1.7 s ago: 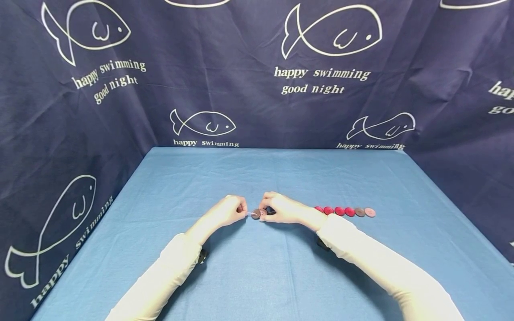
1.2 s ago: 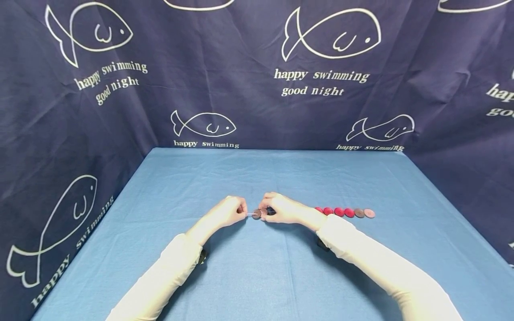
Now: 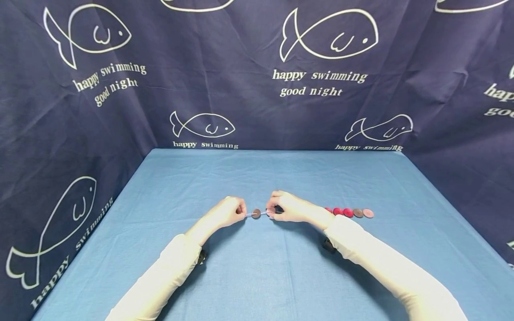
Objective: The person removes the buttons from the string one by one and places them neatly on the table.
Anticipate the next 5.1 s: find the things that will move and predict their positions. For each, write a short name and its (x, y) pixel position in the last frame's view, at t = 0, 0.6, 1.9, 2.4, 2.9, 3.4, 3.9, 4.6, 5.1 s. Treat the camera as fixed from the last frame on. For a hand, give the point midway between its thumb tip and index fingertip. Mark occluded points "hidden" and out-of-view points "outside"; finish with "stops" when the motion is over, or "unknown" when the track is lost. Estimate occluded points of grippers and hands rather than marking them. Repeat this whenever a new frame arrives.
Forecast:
thin white string: (259, 214) (261, 213) (263, 213) (264, 213) (265, 213) stops
right hand: (274, 214) (279, 215) (288, 214) (291, 214) (294, 214) (296, 215) (297, 215) (300, 215) (303, 215)

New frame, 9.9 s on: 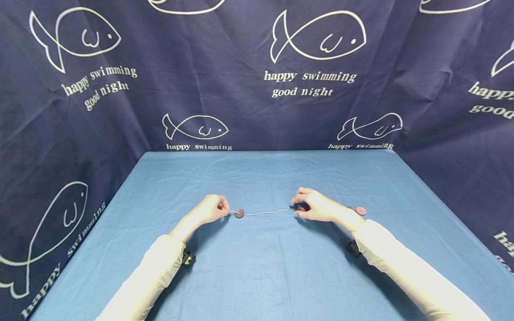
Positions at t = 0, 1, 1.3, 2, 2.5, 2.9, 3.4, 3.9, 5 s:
thin white string: (261, 212) (251, 213) (250, 214) (245, 214) (242, 214) (240, 214) (226, 214) stops
right hand: (298, 209) (278, 207) (273, 207) (262, 208) (255, 209) (248, 210) (238, 212) unknown

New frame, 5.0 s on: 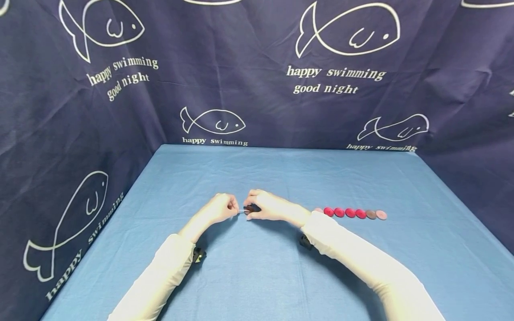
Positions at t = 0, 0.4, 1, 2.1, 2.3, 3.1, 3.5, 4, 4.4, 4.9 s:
brown button: (248, 210) (248, 210) (247, 213) (248, 213) (249, 213) (252, 211) (255, 212) (258, 211) stops
right hand: (250, 215) (251, 216) (251, 217) (251, 216) (252, 216) (255, 216) (259, 216) (262, 215) stops

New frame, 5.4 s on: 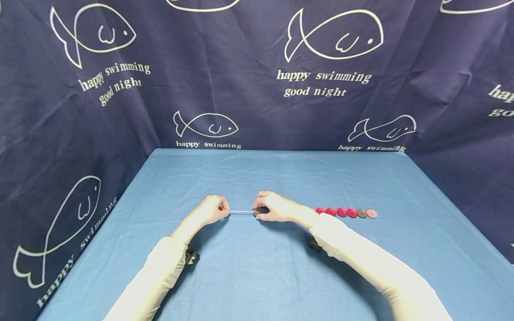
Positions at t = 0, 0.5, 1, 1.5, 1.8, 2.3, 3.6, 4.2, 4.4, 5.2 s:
brown button: (257, 212) (260, 211) (262, 211) (264, 211) (266, 211) (270, 211) (277, 211) (280, 211) stops
thin white string: (243, 212) (244, 212) (245, 212) (246, 212) (247, 212) (249, 212) (252, 212) stops
right hand: (260, 216) (263, 215) (266, 215) (268, 215) (269, 214) (273, 214) (280, 215) (283, 215) (284, 215) (287, 215)

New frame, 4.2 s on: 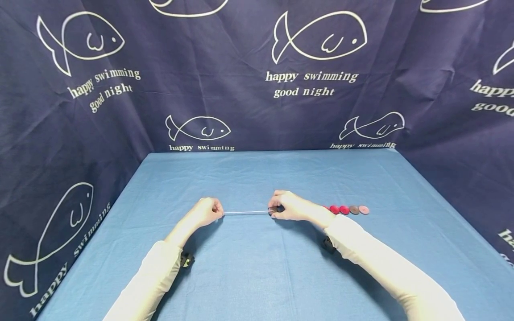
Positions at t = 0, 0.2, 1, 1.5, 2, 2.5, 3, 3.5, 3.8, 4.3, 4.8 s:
brown button: (272, 210) (273, 211) (276, 210) (279, 210) (282, 209) (285, 209) (286, 209) (288, 210) (289, 210) (291, 210) hidden
right hand: (276, 214) (277, 214) (280, 214) (282, 213) (284, 213) (287, 213) (289, 213) (291, 212) stops

